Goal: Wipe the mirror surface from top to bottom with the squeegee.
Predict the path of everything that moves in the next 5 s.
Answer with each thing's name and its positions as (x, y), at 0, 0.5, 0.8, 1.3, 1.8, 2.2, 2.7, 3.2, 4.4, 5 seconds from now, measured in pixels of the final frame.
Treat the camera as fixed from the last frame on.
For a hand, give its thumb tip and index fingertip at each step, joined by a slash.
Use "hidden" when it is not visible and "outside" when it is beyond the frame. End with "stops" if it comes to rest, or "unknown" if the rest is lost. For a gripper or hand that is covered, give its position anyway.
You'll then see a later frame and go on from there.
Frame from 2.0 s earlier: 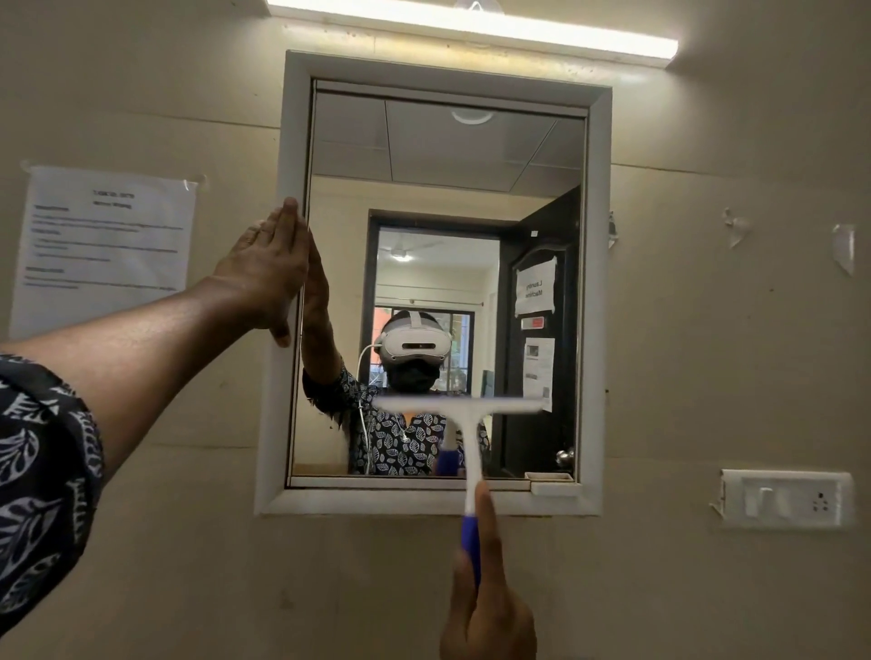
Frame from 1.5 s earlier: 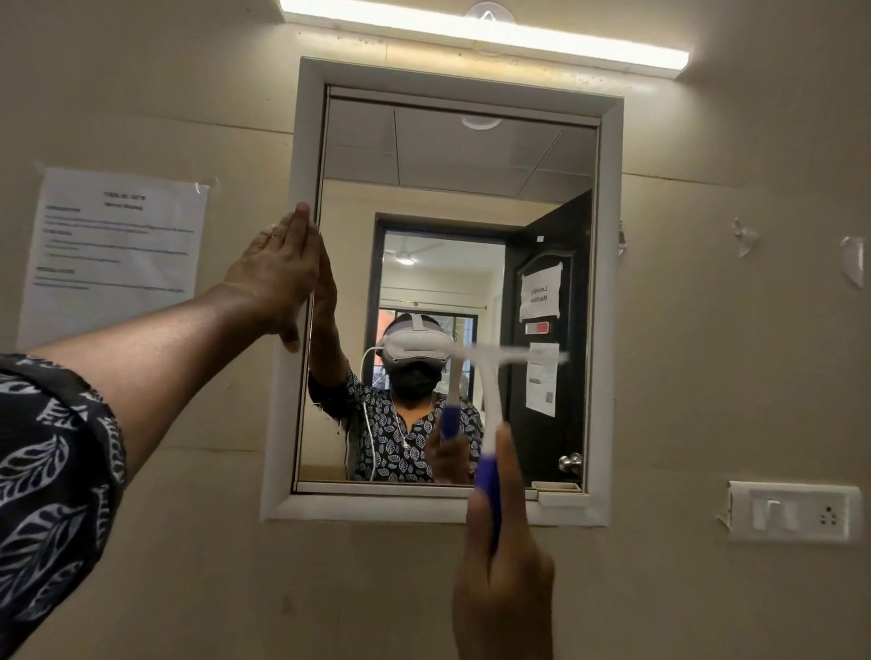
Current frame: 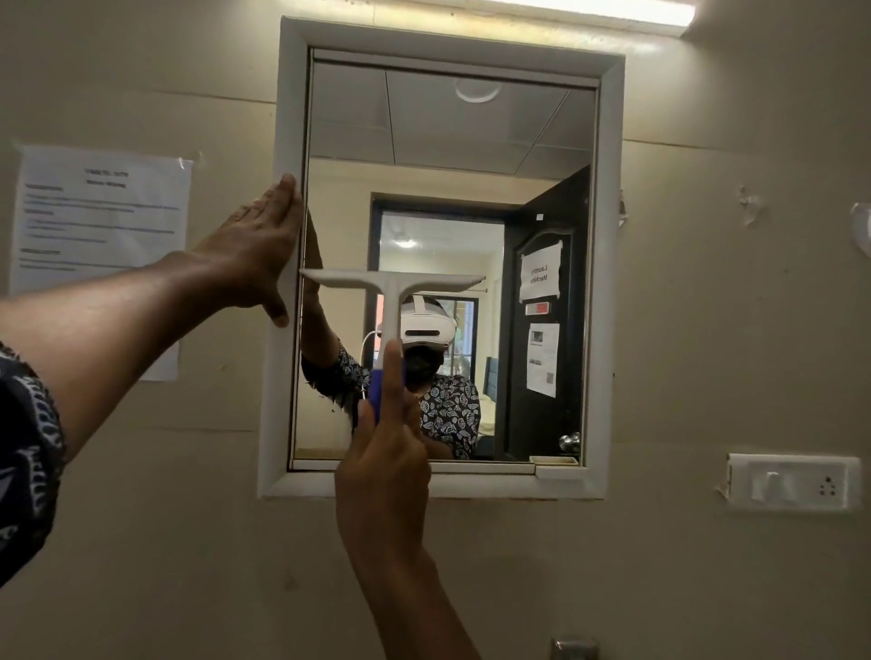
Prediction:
white and blue squeegee: (389, 357) (379, 521) (414, 408) (479, 192) (485, 115) (489, 152) (456, 379) (449, 528) (545, 115) (538, 108)
right hand: (350, 404)/(398, 349) (354, 656)/(388, 590) unknown

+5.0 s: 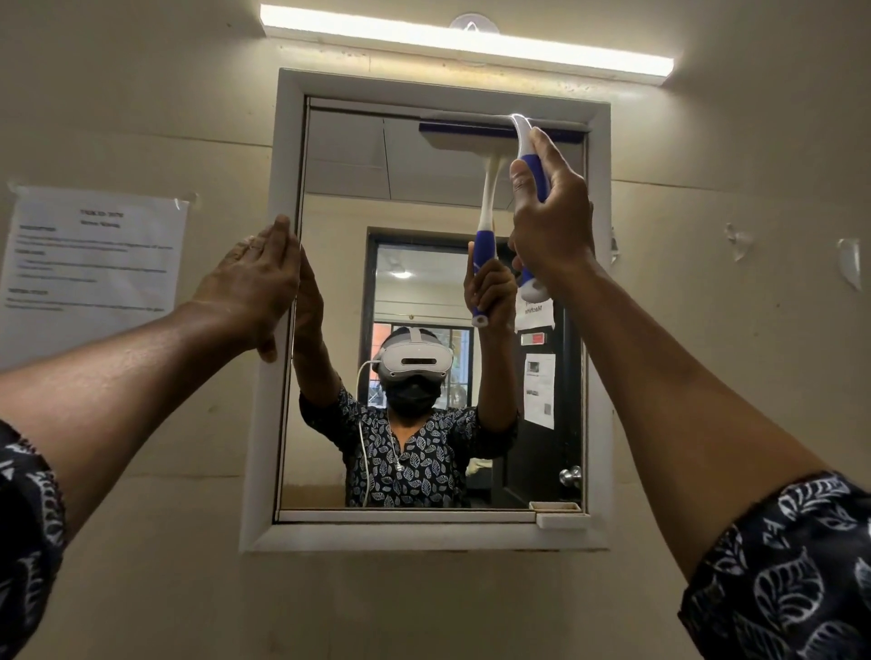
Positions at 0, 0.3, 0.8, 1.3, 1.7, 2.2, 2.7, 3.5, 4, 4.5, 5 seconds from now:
white and blue squeegee: (528, 155) (523, 157) (530, 273) (522, 461) (528, 483) (525, 606) (509, 506) (488, 147) (471, 344) (467, 394) (462, 561)
right hand: (518, 162)/(542, 128) (515, 165)/(539, 131) (525, 283)/(543, 243) (514, 496)/(526, 436) (517, 518)/(529, 461) (505, 651)/(536, 583) (491, 526)/(511, 453) (477, 157)/(502, 123) (455, 355)/(478, 305) (446, 418)/(472, 362) (437, 580)/(467, 512)

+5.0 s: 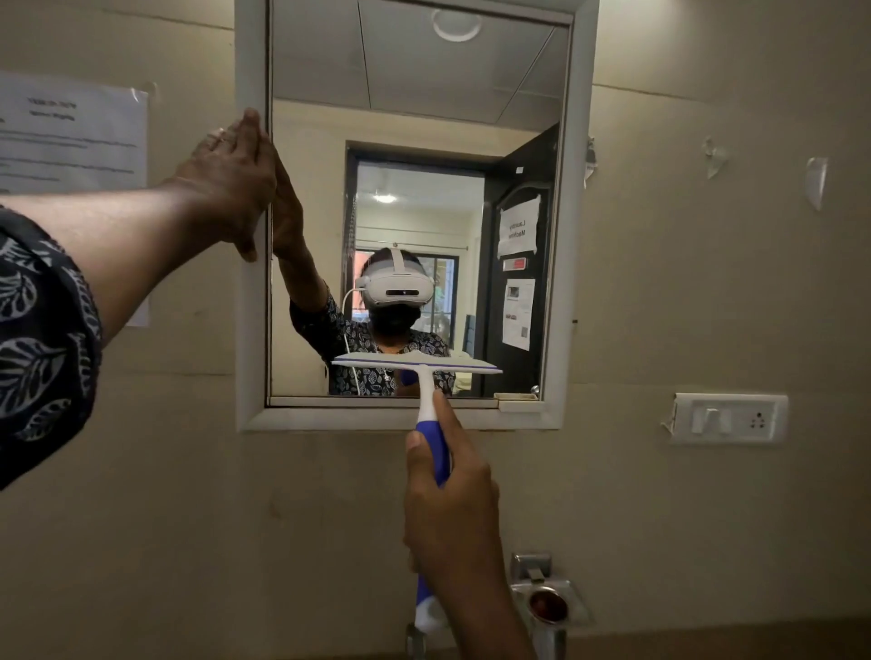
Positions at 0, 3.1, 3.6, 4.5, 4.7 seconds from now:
white and blue squeegee: (429, 422) (388, 285) (439, 47) (445, 40) (437, 116)
right hand: (407, 434)/(435, 386) (357, 251)/(395, 190) (421, 62)/(442, 9) (430, 50)/outside (418, 149)/(437, 71)

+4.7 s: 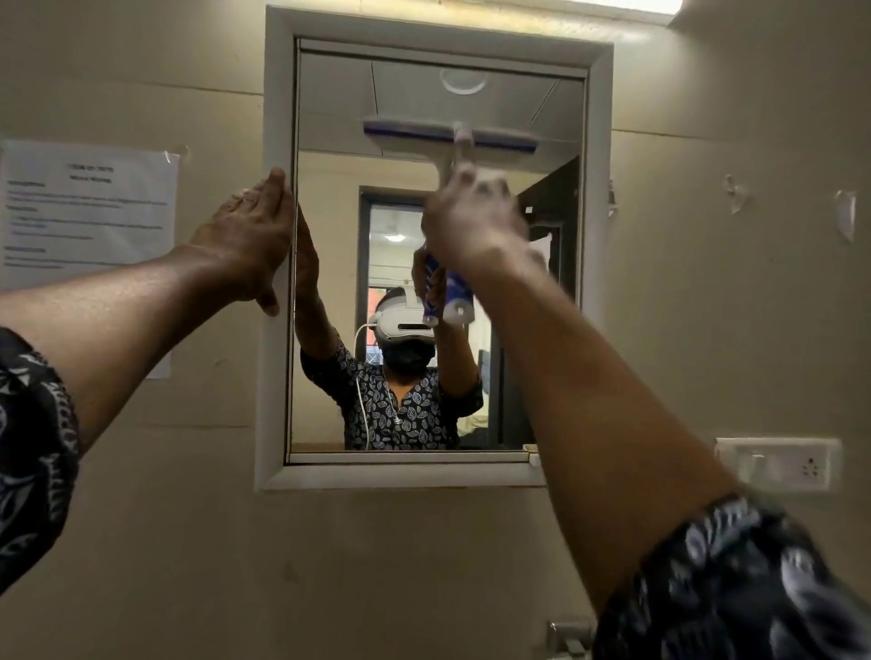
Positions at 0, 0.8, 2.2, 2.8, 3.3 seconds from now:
white and blue squeegee: (461, 170) (447, 527) (506, 248) (496, 459) (499, 484)
right hand: (443, 202)/(460, 128) (415, 558)/(481, 487) (502, 244)/(478, 288) (488, 466)/(470, 497) (492, 492)/(474, 530)

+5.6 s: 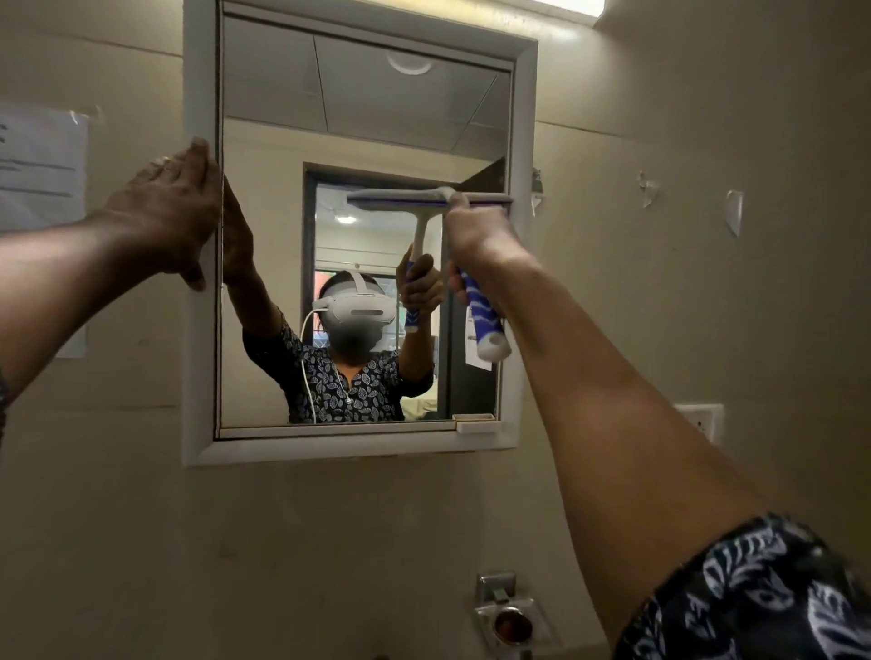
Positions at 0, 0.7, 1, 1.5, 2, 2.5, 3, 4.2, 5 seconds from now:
white and blue squeegee: (463, 238) (454, 382) (453, 414) (450, 454) (456, 442) (417, 107) (408, 79) (376, 336) (375, 475)
right hand: (453, 195)/(444, 249) (444, 339)/(442, 375) (444, 375)/(434, 416) (441, 421)/(431, 462) (446, 379)/(430, 426) (419, 63)/(410, 108) (405, 57)/(406, 64) (368, 310)/(350, 349) (366, 463)/(348, 509)

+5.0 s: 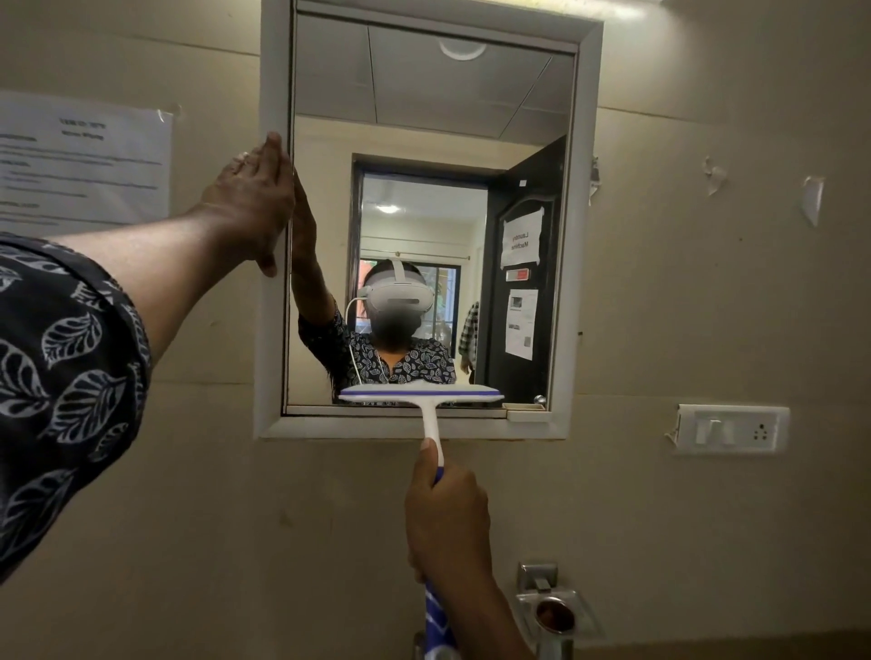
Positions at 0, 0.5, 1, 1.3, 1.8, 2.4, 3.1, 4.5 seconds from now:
white and blue squeegee: (434, 456) (432, 239) (385, 69) (383, 64) (383, 165) (373, 319) (361, 484) (397, 75)
right hand: (425, 444)/(409, 487) (427, 211)/(402, 263) (385, 33)/(381, 84) (376, 30)/(375, 75) (372, 142)/(364, 190) (363, 299)/(360, 323) (347, 467)/(335, 500) (391, 57)/(391, 87)

